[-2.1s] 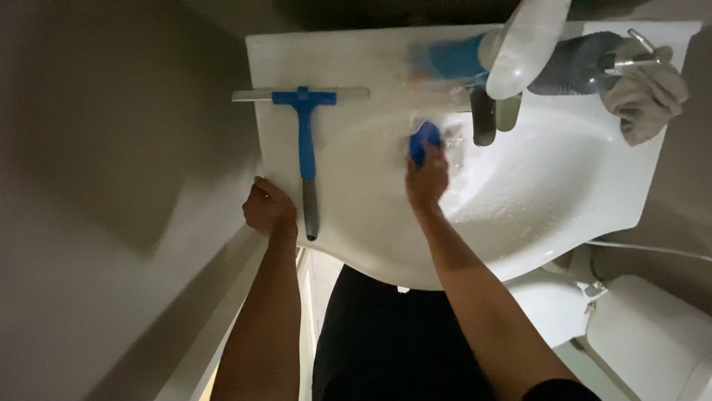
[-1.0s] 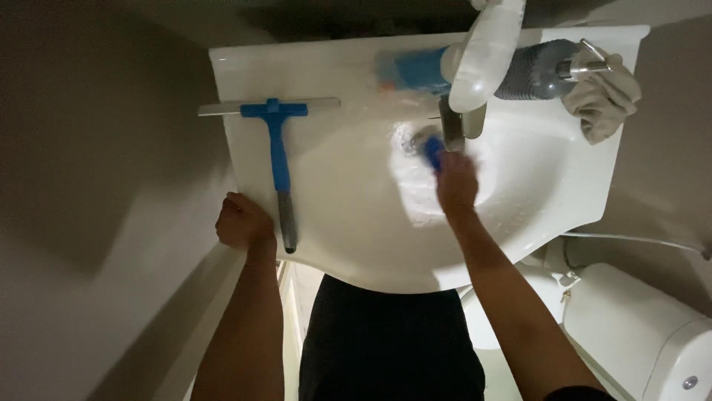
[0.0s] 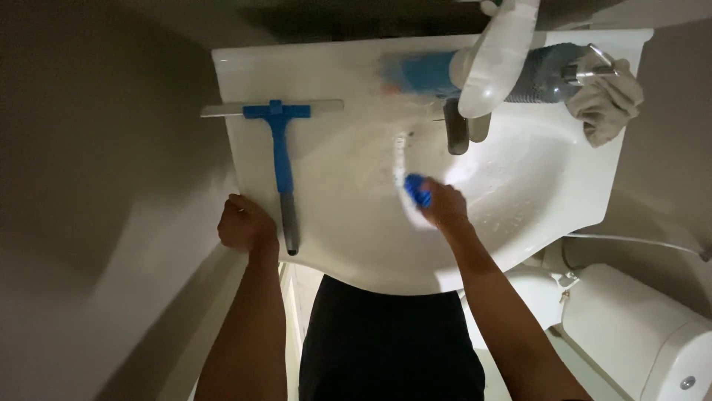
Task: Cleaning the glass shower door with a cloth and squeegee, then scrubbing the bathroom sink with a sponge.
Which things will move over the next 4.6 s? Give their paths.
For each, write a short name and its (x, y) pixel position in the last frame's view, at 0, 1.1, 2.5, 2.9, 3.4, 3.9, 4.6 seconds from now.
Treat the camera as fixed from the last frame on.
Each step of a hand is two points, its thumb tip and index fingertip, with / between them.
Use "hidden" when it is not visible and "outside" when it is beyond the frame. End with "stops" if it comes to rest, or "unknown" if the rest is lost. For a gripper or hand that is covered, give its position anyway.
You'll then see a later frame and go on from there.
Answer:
round blue scrubbing sponge: (418, 190) (380, 171) (356, 215) (385, 214) (378, 167) (361, 195) (389, 206)
right hand: (416, 204)/(419, 187) (386, 191)/(385, 164) (363, 232)/(362, 206) (390, 227)/(385, 207) (374, 180)/(383, 157) (370, 211)/(363, 191) (390, 222)/(389, 200)

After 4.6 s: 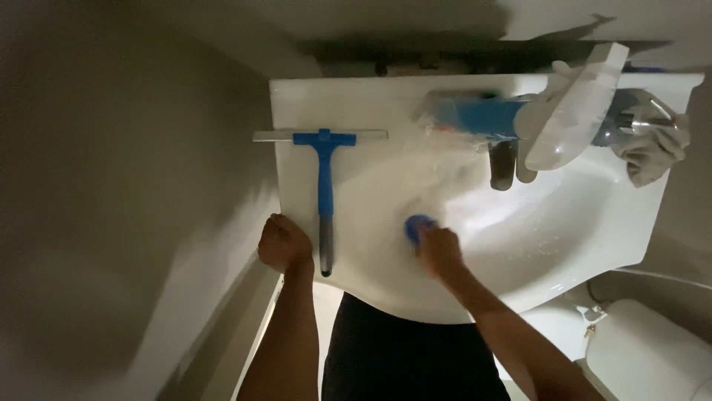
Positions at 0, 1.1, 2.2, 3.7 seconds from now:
round blue scrubbing sponge: (419, 231) (417, 181) (468, 249) (379, 228)
right hand: (420, 247)/(419, 225) (405, 186)/(415, 179) (478, 263)/(470, 244) (376, 248)/(375, 221)

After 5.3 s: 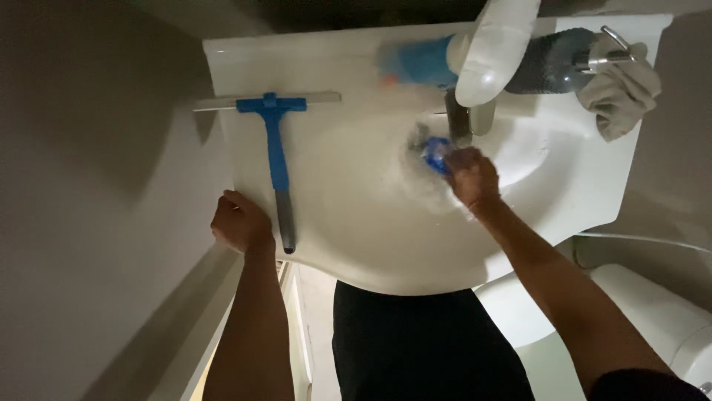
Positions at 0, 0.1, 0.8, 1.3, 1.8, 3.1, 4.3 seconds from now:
round blue scrubbing sponge: (438, 156) (457, 147) (447, 183) (379, 234) (357, 217) (488, 210) (479, 234)
right hand: (444, 177)/(447, 158) (461, 167)/(470, 150) (451, 203)/(452, 180) (390, 253)/(377, 229) (369, 230)/(351, 211) (512, 217)/(499, 208) (494, 238)/(471, 224)

